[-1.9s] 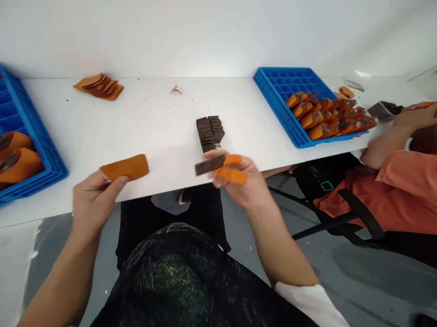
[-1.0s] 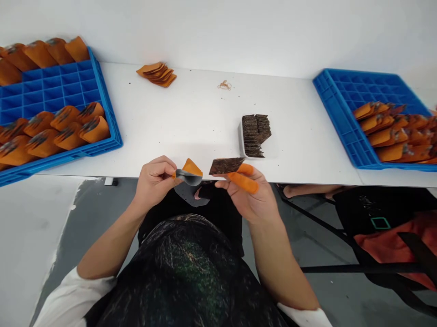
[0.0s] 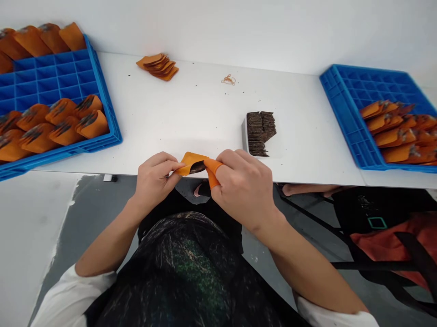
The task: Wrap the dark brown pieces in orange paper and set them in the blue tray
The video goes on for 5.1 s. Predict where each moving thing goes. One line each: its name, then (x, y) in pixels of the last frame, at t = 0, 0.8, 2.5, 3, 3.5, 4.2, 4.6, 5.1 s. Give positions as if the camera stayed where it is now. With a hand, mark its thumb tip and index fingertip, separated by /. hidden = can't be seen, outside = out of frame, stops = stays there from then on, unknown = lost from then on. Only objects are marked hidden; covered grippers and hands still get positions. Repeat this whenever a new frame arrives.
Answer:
orange paper pouch: (195, 164) (194, 167) (59, 32) hidden hidden hidden hidden hidden
stack of orange paper pouches: (156, 65) (156, 65) (156, 65) (156, 65) (156, 65) (168, 64) (167, 61) (189, 23)
left hand: (181, 167)/(185, 169) (180, 167)/(182, 168) (66, 18)/(58, 26) (89, 37)/(67, 20) (156, 52)/(146, 43) (174, 78)/(167, 68) (167, 71)/(162, 67) (188, 32)/(181, 41)
right hand: (222, 170)/(218, 186) (205, 164)/(200, 164) unknown

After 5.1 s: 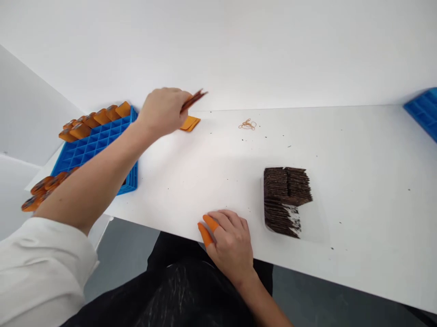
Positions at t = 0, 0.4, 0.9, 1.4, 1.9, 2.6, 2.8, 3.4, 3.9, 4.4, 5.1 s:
stack of orange paper pouches: (192, 100) (205, 193) (199, 195) stops
orange paper pouch: hidden (156, 150) (159, 144) (159, 174) (157, 255) (170, 237) (173, 235) (174, 238) (174, 226) (174, 241) (167, 268)
dark brown flat piece: hidden hidden hidden hidden hidden hidden hidden (284, 203) (324, 213) (240, 303) (196, 274)
left hand: (189, 108)/(187, 111) (203, 211)/(209, 192) (175, 150)/(164, 141) (155, 172)/(157, 172) (165, 240)/(173, 232) (174, 236)/(166, 236) (175, 235)/(167, 236) (176, 233)/(171, 234) (172, 227)/(173, 221) (176, 237)/(178, 226) (179, 250)/(179, 254)
right hand: (205, 221)/(204, 221) (203, 225)/(205, 228) (201, 224)/(206, 226) (205, 226)/(206, 225) (173, 250)/(181, 246) (292, 232)/(290, 227) (299, 215)/(282, 205) (300, 209)/(292, 206) (334, 225)/(333, 223) (242, 322)/(252, 313) (194, 291)/(198, 273)

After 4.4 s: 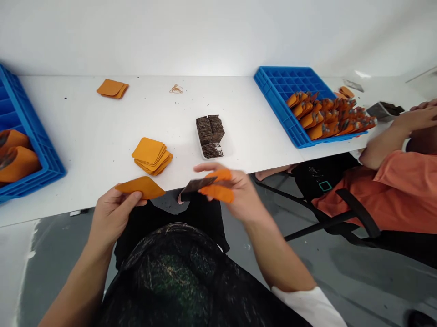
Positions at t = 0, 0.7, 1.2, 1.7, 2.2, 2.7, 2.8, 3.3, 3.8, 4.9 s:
orange paper pouch: (140, 189) (141, 199) (140, 196) (142, 189) (124, 199) (138, 191) (124, 199) (135, 193) (135, 192) (140, 189)
dark brown flat piece: (199, 184) (167, 197) (170, 185) (152, 200) (156, 182) (157, 188) (153, 190) (159, 185) (148, 199) (153, 189)
left hand: (141, 192)/(140, 186) (147, 200)/(148, 204) (150, 199)/(152, 203) (147, 193)/(146, 202) (146, 198)/(146, 204) (146, 195)/(148, 201) (147, 198)/(151, 202) (142, 197)/(139, 203) (137, 194)/(137, 201) (140, 194)/(143, 195)
right hand: (202, 189)/(207, 187) (169, 205)/(169, 198) (173, 193)/(176, 190) (162, 201)/(160, 198) (159, 191)/(163, 186) (156, 199)/(163, 195) (155, 196)/(162, 191) (158, 196)/(164, 191) (163, 196)/(156, 199) (178, 186)/(178, 197)

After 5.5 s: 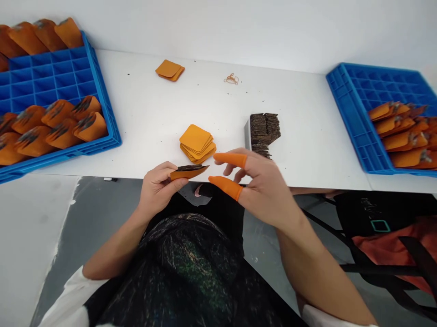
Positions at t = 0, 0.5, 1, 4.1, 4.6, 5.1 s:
orange paper pouch: (188, 173) (199, 174) (192, 177) (50, 42) hidden hidden
dark brown flat piece: (189, 168) (199, 173) hidden hidden hidden hidden
left hand: (188, 179)/(189, 179) (185, 179)/(186, 177) (184, 178)/(187, 178) (66, 58)/(62, 27) (69, 59)/(62, 30) (67, 47)/(57, 24)
right hand: (212, 177)/(206, 165) (211, 173)/(208, 173) (202, 178)/(196, 179) unknown

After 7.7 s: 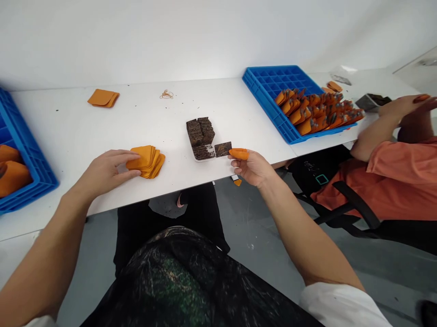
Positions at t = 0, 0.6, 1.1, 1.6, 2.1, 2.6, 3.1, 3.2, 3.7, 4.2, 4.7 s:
dark brown flat piece: (223, 149) (222, 151) (232, 150) (211, 187) (193, 197) (195, 197) (155, 183) (157, 182) (152, 184) (122, 193) (133, 188)
orange paper pouch: (140, 157) (140, 157) (140, 157) (142, 158) (142, 157) (129, 156) (131, 183) (134, 184) (130, 189) (137, 188) (135, 191)
left hand: (140, 170)/(141, 159) (138, 168)/(138, 157) (144, 171)/(146, 161) (145, 167)/(145, 148) (144, 160)/(131, 153) (127, 156)/(131, 156) (132, 185)/(136, 187) (132, 188)/(138, 189) (133, 192)/(122, 203) (129, 193)/(125, 203) (128, 197)/(129, 198)
right hand: (228, 153)/(232, 152) (228, 151)/(230, 151) (233, 152)/(239, 153) (217, 184)/(220, 186) (198, 195)/(202, 194) (198, 195)/(199, 193) (157, 182)/(160, 183) (158, 181)/(158, 184) (153, 185)/(159, 182) (135, 193)/(132, 195) (135, 191)/(131, 185)

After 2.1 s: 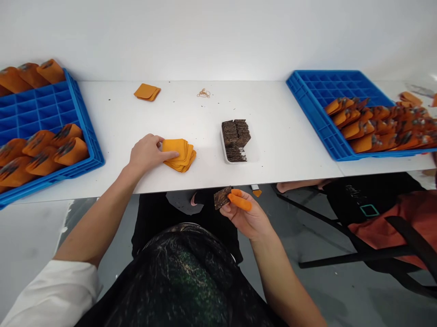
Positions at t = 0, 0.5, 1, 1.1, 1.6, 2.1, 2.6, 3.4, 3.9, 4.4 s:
dark brown flat piece: (223, 197) (226, 197) (190, 176) (192, 176) (193, 176) (166, 179) (170, 177) (169, 176) (168, 176) hidden
orange paper pouch: (173, 150) (166, 147) (168, 172) (170, 174) (164, 177) (171, 178) stops
left hand: (176, 153)/(164, 145) (166, 146)/(166, 147) (170, 174)/(171, 177) (169, 177)/(173, 179) (168, 181)/(157, 189) (165, 181)/(160, 190) (165, 185)/(164, 185) (158, 180)/(159, 180) (155, 179)/(158, 177) (158, 182)/(162, 178)
right hand: (230, 196)/(232, 196) (230, 196)/(230, 194) (195, 176)/(194, 177) (195, 174)/(192, 177) (196, 177)/(198, 176) (178, 182)/(174, 183) (177, 180)/(172, 173) (182, 175)/(173, 172) (182, 172)/(172, 170) (184, 173)/(175, 172)

